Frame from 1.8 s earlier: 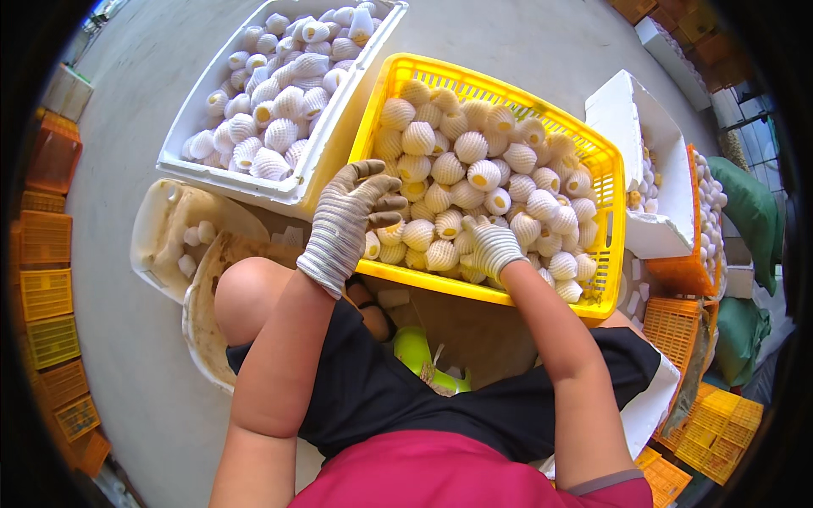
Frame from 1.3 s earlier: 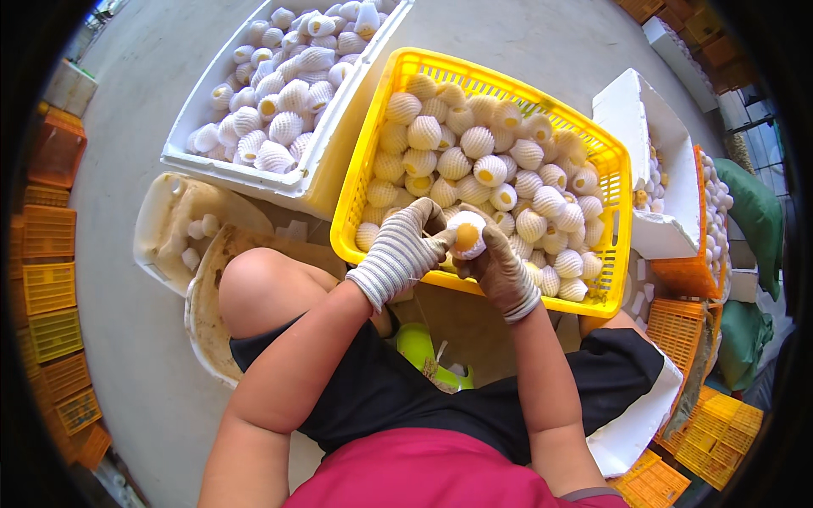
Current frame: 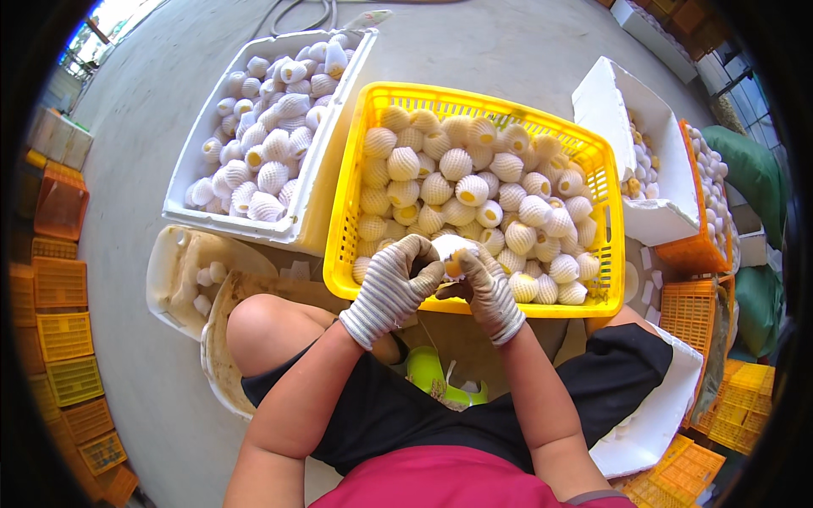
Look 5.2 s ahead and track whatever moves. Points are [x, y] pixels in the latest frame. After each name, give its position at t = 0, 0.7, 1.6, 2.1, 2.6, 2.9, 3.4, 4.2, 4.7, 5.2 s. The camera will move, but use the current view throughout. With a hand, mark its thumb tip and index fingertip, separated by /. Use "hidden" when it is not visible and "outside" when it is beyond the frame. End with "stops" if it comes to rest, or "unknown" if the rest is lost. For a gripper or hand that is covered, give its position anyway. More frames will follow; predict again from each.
yellow fruit in white foam net: [451, 255] [452, 263] [462, 266] [461, 262] [487, 260] [476, 259] [457, 268] [452, 262] [439, 259] [395, 243]
left hand: [440, 266]/[435, 262] [430, 249]/[429, 256] [454, 266]/[443, 270] [448, 256]/[442, 258] [442, 240]/[439, 232] [465, 263]/[465, 241] [448, 258]/[451, 252] [436, 251]/[436, 258] [427, 232]/[444, 245] [373, 211]/[408, 237]
right hand: [467, 249]/[446, 248] [473, 254]/[451, 247] [469, 260]/[460, 246] [483, 250]/[460, 249] [512, 248]/[475, 248] [498, 252]/[482, 253] [477, 260]/[475, 251] [477, 255]/[475, 242] [496, 247]/[476, 236] [477, 261]/[473, 252]

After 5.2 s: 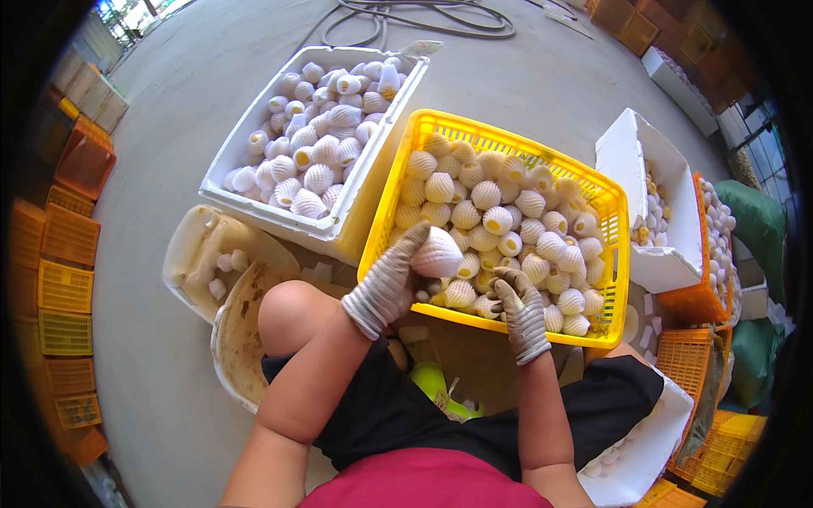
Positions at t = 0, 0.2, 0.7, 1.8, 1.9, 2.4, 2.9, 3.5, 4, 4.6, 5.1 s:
yellow fruit in white foam net: [434, 253] [259, 225] [251, 185] hidden hidden hidden hidden hidden hidden hidden hidden
yellow fruit in white foam net: hidden hidden hidden [461, 260] [466, 258] [473, 273] [480, 269] [470, 254] [412, 260] hidden hidden
yellow fruit in white foam net: [498, 221] [498, 221] [498, 221] [498, 221] [498, 221] [498, 221] [498, 221] [498, 221] [498, 221] [500, 220] [494, 267]
left hand: [421, 221]/[445, 250] [237, 212]/[268, 223] [212, 203]/[236, 202] [466, 266]/[448, 244] [463, 259]/[452, 248] [455, 271]/[448, 276] [458, 261]/[454, 267] [471, 254]/[471, 236] [423, 277]/[416, 238] [251, 315]/[251, 310] [470, 279]/[471, 218]
right hand: [498, 282]/[494, 274] [497, 299]/[504, 283] [456, 281]/[460, 263] [475, 242]/[461, 264] [472, 248]/[460, 256] [495, 266]/[492, 266] [500, 266]/[497, 268] [478, 292]/[484, 277] [481, 264]/[479, 256] [494, 236]/[507, 208] [518, 244]/[485, 256]

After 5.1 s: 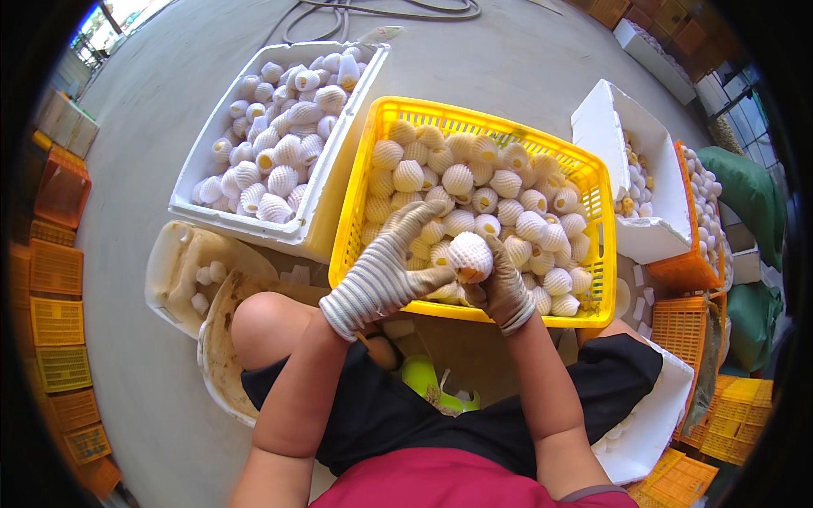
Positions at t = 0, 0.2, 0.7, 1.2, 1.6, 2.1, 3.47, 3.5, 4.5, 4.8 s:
yellow fruit in white foam net: [470, 257] [459, 274] [443, 265] [386, 264] hidden hidden hidden hidden hidden hidden
yellow fruit in white foam net: [486, 226] [486, 226] [486, 226] [486, 226] [487, 227] [495, 259] [452, 280] [453, 277] hidden hidden
yellow fruit in white foam net: [459, 222] [459, 222] [459, 222] [459, 222] [459, 222] [459, 222] [459, 222] [459, 222] [457, 241] [449, 253]
left hand: [443, 272]/[439, 207] [463, 297]/[465, 248] [425, 254]/[423, 258] [403, 278]/[393, 244] [233, 328]/[226, 325] [223, 250]/[223, 241] [439, 263]/[435, 269] [440, 261]/[438, 268] [450, 266]/[426, 221] [439, 259]/[430, 240]
right hand: [494, 229]/[460, 244] [479, 246]/[453, 265] [465, 258]/[459, 254] [444, 258]/[438, 247] [483, 245]/[478, 218] [517, 248]/[490, 240] [465, 271]/[461, 252] [462, 272]/[462, 249] [468, 220]/[455, 232] [453, 249]/[450, 241]

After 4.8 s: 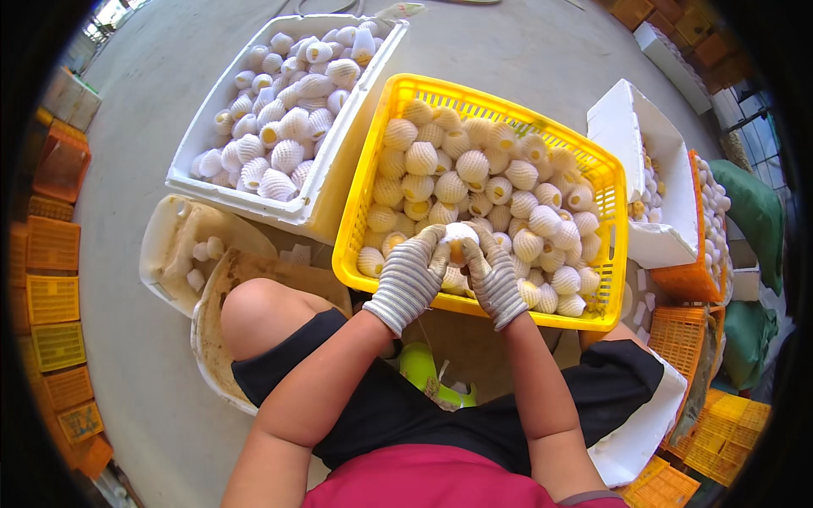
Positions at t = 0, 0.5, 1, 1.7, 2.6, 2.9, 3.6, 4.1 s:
yellow fruit in white foam net: [459, 243] [454, 250] [422, 240] hidden hidden hidden hidden hidden
yellow fruit in white foam net: [528, 245] [528, 245] [528, 245] [521, 243] [455, 259] [447, 258] [439, 263] hidden
left hand: [448, 249]/[439, 228] [434, 241]/[429, 244] [438, 243]/[421, 213] [237, 244]/[232, 231] [431, 256]/[428, 256] [419, 255]/[418, 249] [425, 237]/[433, 243] [223, 314]/[218, 309]
right hand: [464, 240]/[460, 230] [475, 242]/[467, 243] [454, 251]/[436, 247] [509, 255]/[521, 223] [487, 253]/[485, 254] [481, 254]/[477, 256] [448, 266]/[453, 267] [533, 235]/[542, 203]

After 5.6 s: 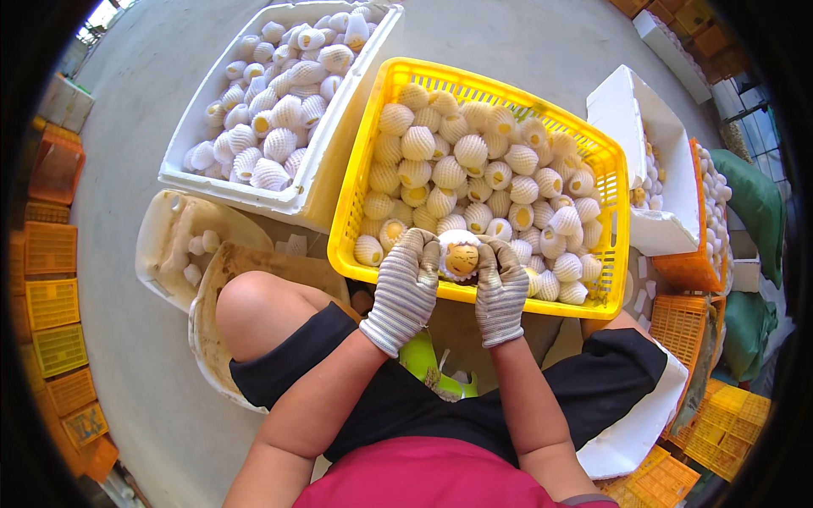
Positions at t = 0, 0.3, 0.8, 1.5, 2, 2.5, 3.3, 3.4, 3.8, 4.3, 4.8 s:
brown-streaked yellow fruit in white foam net: [460, 255] [456, 254] [444, 254] [196, 285] hidden hidden hidden hidden hidden hidden hidden
yellow fruit in white foam net: hidden hidden hidden [522, 213] [517, 211] [458, 253] [452, 241] [453, 242] [450, 258] [394, 230] hidden
left hand: [437, 247]/[436, 247] [421, 237]/[422, 244] [418, 236]/[417, 234] [202, 279]/[198, 279] [209, 254]/[217, 256] [440, 245]/[433, 247] [438, 250]/[438, 264] [439, 253]/[439, 265] [436, 264]/[437, 275] [388, 236]/[377, 234] [218, 305]/[213, 307]
right hand: [482, 246]/[476, 243] [488, 245]/[488, 243] [469, 249]/[467, 248] [515, 205]/[534, 182] [522, 207]/[522, 200] [481, 238]/[478, 238] [475, 241]/[469, 246] [474, 239]/[474, 238] [474, 243]/[467, 239] [420, 259]/[420, 224] [553, 231]/[569, 202]

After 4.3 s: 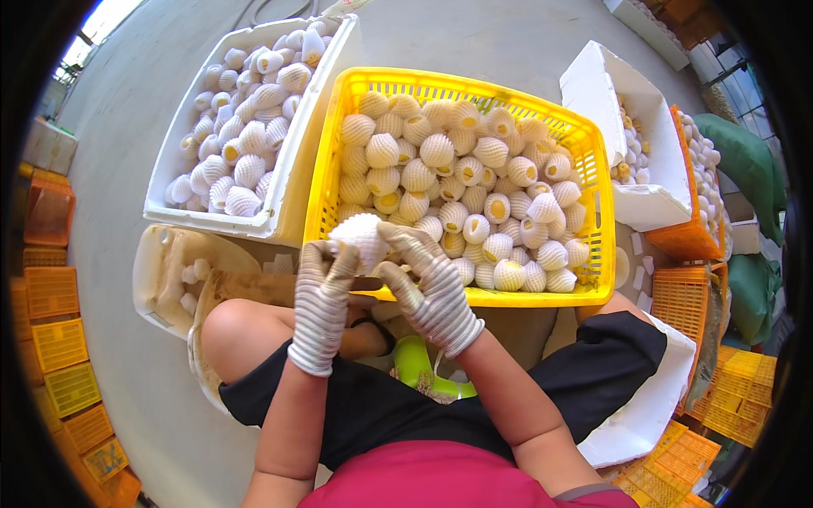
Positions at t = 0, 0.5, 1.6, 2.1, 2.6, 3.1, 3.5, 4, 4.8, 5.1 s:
yellow fruit in white foam net: hidden [541, 206] [442, 264] [424, 267] [442, 263] [443, 260] [421, 245] hidden hidden hidden
yellow fruit in white foam net: hidden hidden hidden hidden hidden hidden hidden hidden [465, 235] [444, 244]
left hand: [352, 250]/[346, 248] [215, 329]/[210, 332] [417, 258]/[418, 257] [399, 240]/[403, 241] [425, 261]/[417, 256] [420, 259]/[412, 261] [419, 250]/[402, 247] [245, 174]/[260, 171] [432, 241]/[428, 215] [435, 246]/[427, 240]
right hand: [386, 269]/[384, 234] [535, 221]/[548, 190] [478, 246]/[461, 233] [430, 268]/[434, 250] [462, 255]/[464, 245] [468, 250]/[471, 242] [438, 254]/[440, 242] [453, 202]/[450, 194] [481, 223]/[462, 217] [464, 223]/[443, 226]

